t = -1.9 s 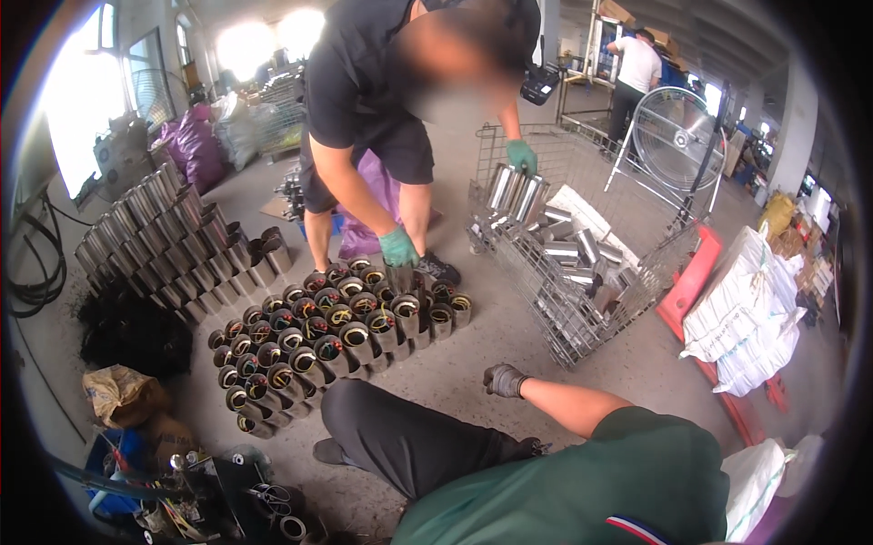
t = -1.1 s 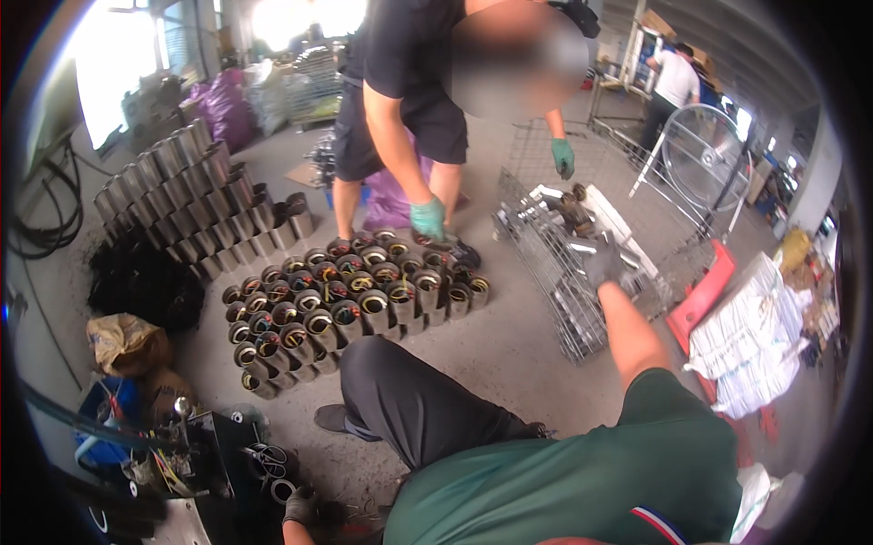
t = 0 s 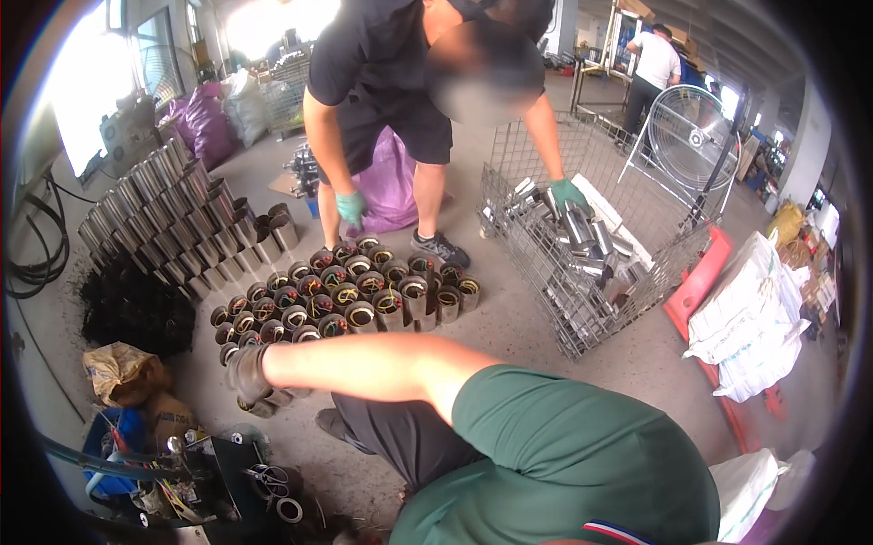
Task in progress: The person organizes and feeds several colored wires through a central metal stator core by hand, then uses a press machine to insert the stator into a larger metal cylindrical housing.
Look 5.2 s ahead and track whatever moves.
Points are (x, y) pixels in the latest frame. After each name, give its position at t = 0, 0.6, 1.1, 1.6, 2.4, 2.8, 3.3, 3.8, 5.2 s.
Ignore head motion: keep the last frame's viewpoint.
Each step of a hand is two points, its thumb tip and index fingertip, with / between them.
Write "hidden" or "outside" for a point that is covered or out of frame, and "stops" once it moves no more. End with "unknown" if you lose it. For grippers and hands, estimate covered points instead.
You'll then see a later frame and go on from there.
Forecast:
left hand: (331, 504)/(312, 493) (344, 522)/(332, 520) (369, 531)/(366, 532) (326, 525)/(334, 533) (345, 527)/(352, 532) (297, 526)/(301, 531) outside outside (320, 533)/(328, 542)
right hand: (256, 406)/(252, 397) (279, 450)/(278, 447) (279, 428)/(277, 424) (283, 424)/(288, 416) (289, 426)/(290, 421) (293, 428)/(293, 423) (289, 431)/(291, 426) (283, 420)/(290, 417) (281, 426)/(283, 420)

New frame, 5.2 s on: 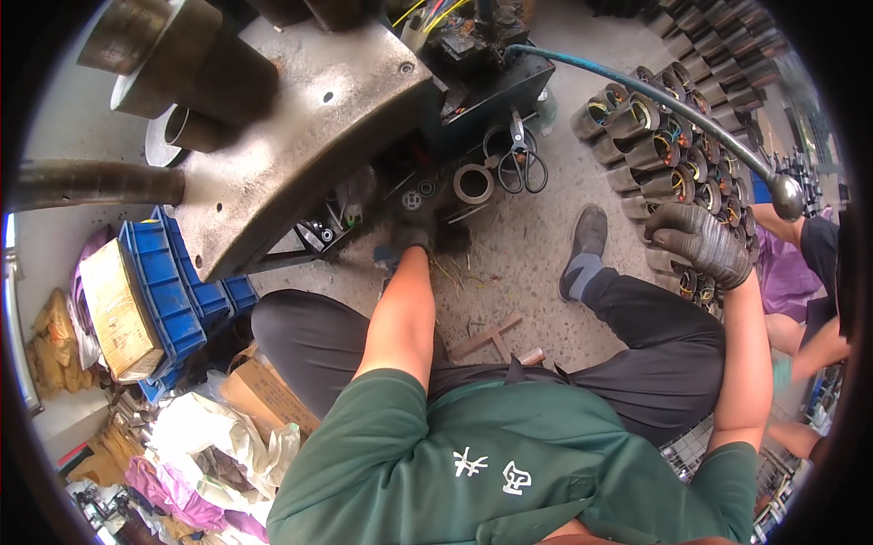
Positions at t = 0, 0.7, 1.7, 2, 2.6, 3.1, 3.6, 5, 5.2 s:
yellow wire: hidden (521, 227) (583, 157) (516, 82) (470, 59) (473, 38) (453, 48) stops
blue rag: (386, 258) (386, 258) (386, 258) (386, 258) (386, 258) (386, 258) (386, 258) (419, 269) (395, 216)
left hand: (421, 211)/(407, 217) (475, 178)/(483, 179) (475, 189)/(475, 195) (491, 246)/(483, 236) (463, 249)/(457, 237) (467, 256)/(462, 243) (393, 247)/(374, 241) (416, 225)/(416, 212) (383, 180)/(386, 166)
right hand: (655, 241)/(651, 231) (594, 255)/(582, 229) (590, 196)/(584, 204) (519, 112)/(514, 119) (487, 107)/(487, 109) (486, 38)/(483, 59) (622, 246)/(606, 235) (625, 327)/(614, 292) (620, 329)/(609, 293)

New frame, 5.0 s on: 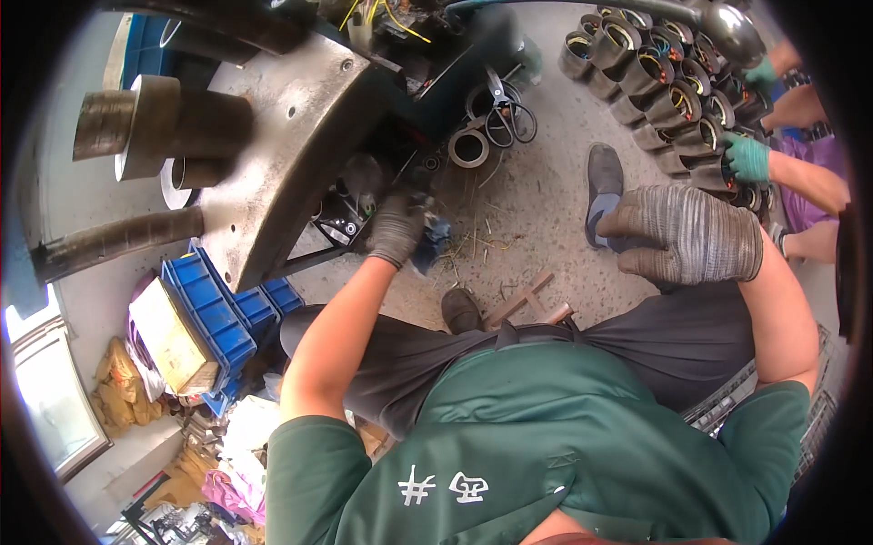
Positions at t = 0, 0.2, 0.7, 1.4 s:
blue rag: (431, 241) (400, 195) (482, 228) (472, 248)
left hand: (424, 201)/(421, 188) (383, 165)/(383, 151) (491, 194)/(479, 193) (472, 210)/(463, 215)
right hand: (629, 266)/(612, 229) (621, 270)/(606, 231) (622, 248)/(606, 209) (623, 243)/(605, 207)

